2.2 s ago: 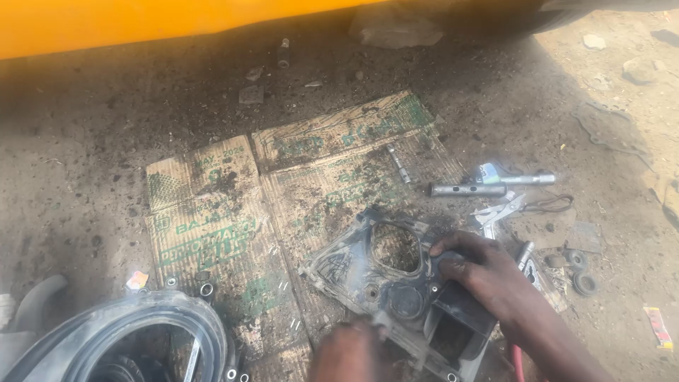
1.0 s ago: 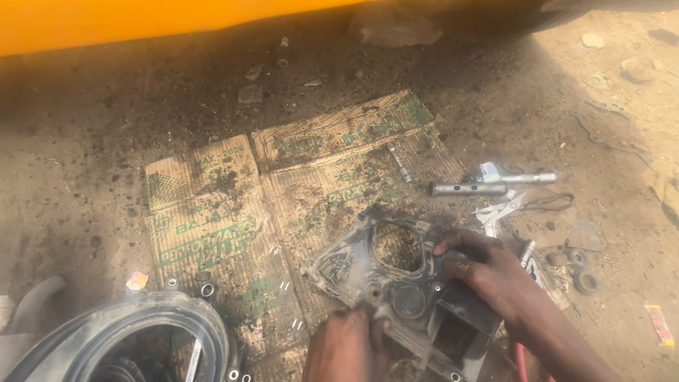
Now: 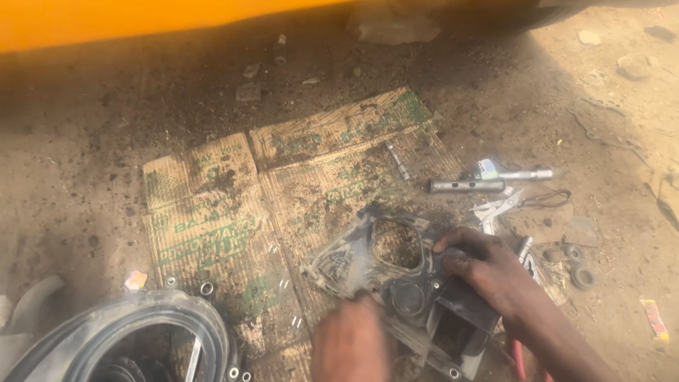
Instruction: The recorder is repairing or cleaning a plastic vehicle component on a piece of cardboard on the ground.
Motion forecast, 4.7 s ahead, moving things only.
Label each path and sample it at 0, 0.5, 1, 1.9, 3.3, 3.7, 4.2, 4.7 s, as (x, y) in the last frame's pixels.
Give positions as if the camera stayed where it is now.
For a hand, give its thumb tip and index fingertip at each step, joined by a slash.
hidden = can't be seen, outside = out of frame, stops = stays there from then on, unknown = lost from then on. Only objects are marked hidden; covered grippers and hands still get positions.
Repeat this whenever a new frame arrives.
flat metal scraper blade: hidden hidden hidden (304, 276) hidden (306, 265) (309, 266) (313, 262)
left hand: (375, 324)/(368, 317) (420, 345)/(421, 351) (306, 292)/(307, 300) (292, 291)/(302, 290) (332, 299)/(350, 277) (283, 283)/(296, 273) (286, 284)/(295, 274) (277, 294)/(297, 264)

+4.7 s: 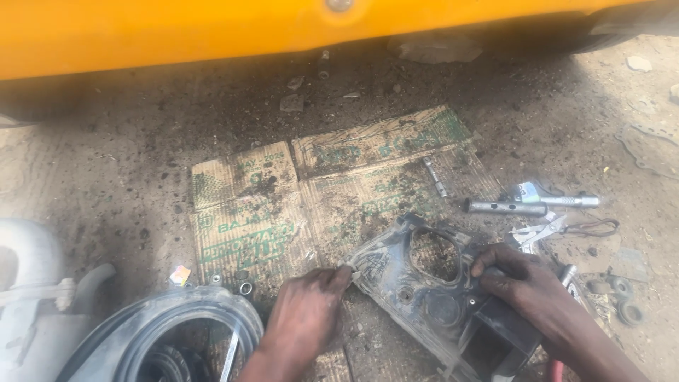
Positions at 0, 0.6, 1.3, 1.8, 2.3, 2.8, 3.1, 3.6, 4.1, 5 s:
dusty black plastic shroud with square duct: (441, 299) (440, 304) (439, 303) (439, 305) (442, 302) (441, 302) (444, 306) (442, 305) (442, 300) (414, 309)
flat metal scraper blade: (353, 273) (339, 278) (345, 299) (350, 293) (347, 288) (344, 283) (343, 280) (344, 296) (338, 272) (305, 203)
left hand: (318, 301)/(338, 273) (316, 292)/(328, 281) (335, 321)/(339, 312) (327, 315)/(338, 307) (344, 314)/(349, 300) (346, 317)/(347, 300) (323, 302)/(326, 287) (343, 295)/(353, 306) (326, 280)/(329, 275) (304, 246)/(307, 235)
right hand: (478, 278)/(480, 280) (481, 281)/(481, 279) (485, 283)/(478, 280) (482, 284)/(482, 281) (485, 282)/(484, 279) (488, 278)/(484, 280) (491, 302)/(484, 299) (483, 278)/(483, 282) (487, 278)/(486, 283) (459, 297)/(457, 293)

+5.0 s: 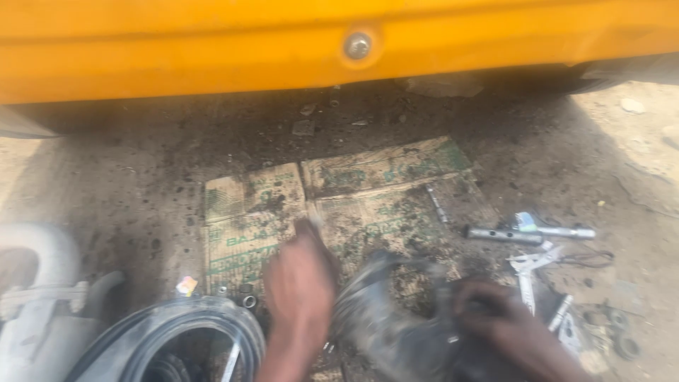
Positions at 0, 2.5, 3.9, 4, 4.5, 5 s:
dusty black plastic shroud with square duct: (414, 324) (432, 222) (380, 220) (382, 221) (388, 217) (394, 214)
flat metal scraper blade: (314, 218) (372, 336) (424, 310) (428, 289) (436, 289) (443, 279)
left hand: (312, 257)/(314, 248) (368, 346)/(372, 332) (415, 327)/(417, 320) (419, 302)/(418, 298) (419, 300)/(418, 290) (427, 295)/(427, 279)
right hand: (457, 314)/(455, 310) (472, 252)/(471, 217) (422, 224)/(418, 232) (422, 224)/(418, 232) (430, 221)/(425, 226) (436, 224)/(429, 228)

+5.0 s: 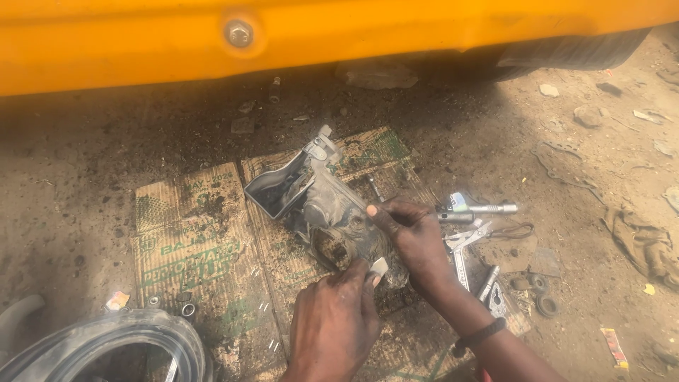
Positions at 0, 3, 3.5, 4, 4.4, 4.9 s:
dusty black plastic shroud with square duct: (328, 208) hidden hidden (354, 261) (345, 262) (339, 264)
flat metal scraper blade: (377, 270) (355, 354) (312, 330) (305, 326) (298, 322) (289, 317)
left hand: (361, 287)/(362, 270) (356, 359)/(356, 357) (311, 335)/(306, 321) (300, 352)/(294, 319) (297, 335)/(298, 332) (282, 325)/(280, 307)

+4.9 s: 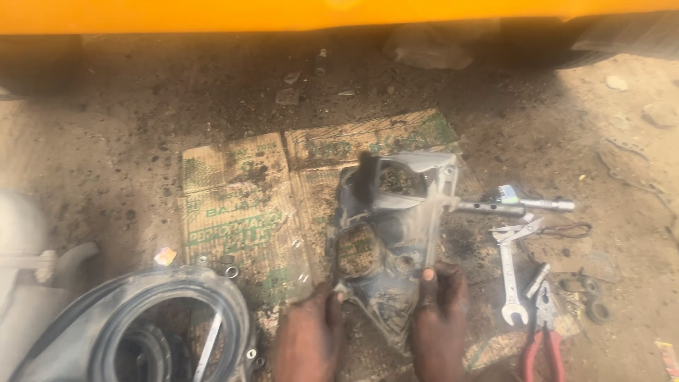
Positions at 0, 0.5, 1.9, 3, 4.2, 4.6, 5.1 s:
dusty black plastic shroud with square duct: (393, 242) (392, 236) (376, 230) (421, 281) (399, 301) (395, 302) (389, 296)
flat metal scraper blade: (341, 290) hidden hidden hidden (361, 348) hidden hidden
left hand: (334, 296)/(331, 280) (397, 349)/(402, 353) (395, 354)/(410, 330) (382, 326)/(368, 317) (366, 339)/(375, 351) (352, 350)/(351, 345) (356, 372)/(352, 349)
right hand: (430, 272)/(429, 271) (433, 268)/(431, 265) (422, 262)/(422, 262) (487, 285)/(491, 284) (467, 326)/(470, 325) (463, 327)/(469, 326) (456, 324)/(463, 321)

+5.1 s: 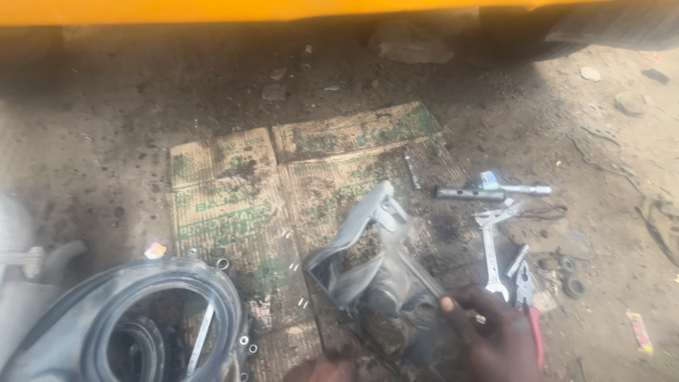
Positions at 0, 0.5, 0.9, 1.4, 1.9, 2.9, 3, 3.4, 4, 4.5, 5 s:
dusty black plastic shroud with square duct: (379, 281) (376, 282) (374, 284) (375, 281) (367, 276) (348, 282) (348, 282) (346, 283) (363, 284) (369, 278) (361, 285)
right hand: (441, 304)/(448, 302) (426, 308)/(435, 301) (426, 310)/(435, 299) (424, 313)/(433, 308) (418, 316)/(428, 307) (403, 322)/(406, 314) (402, 322)/(405, 311) (409, 328)/(410, 316) (413, 319)/(422, 310) (418, 315)/(431, 309) (412, 315)/(419, 304)

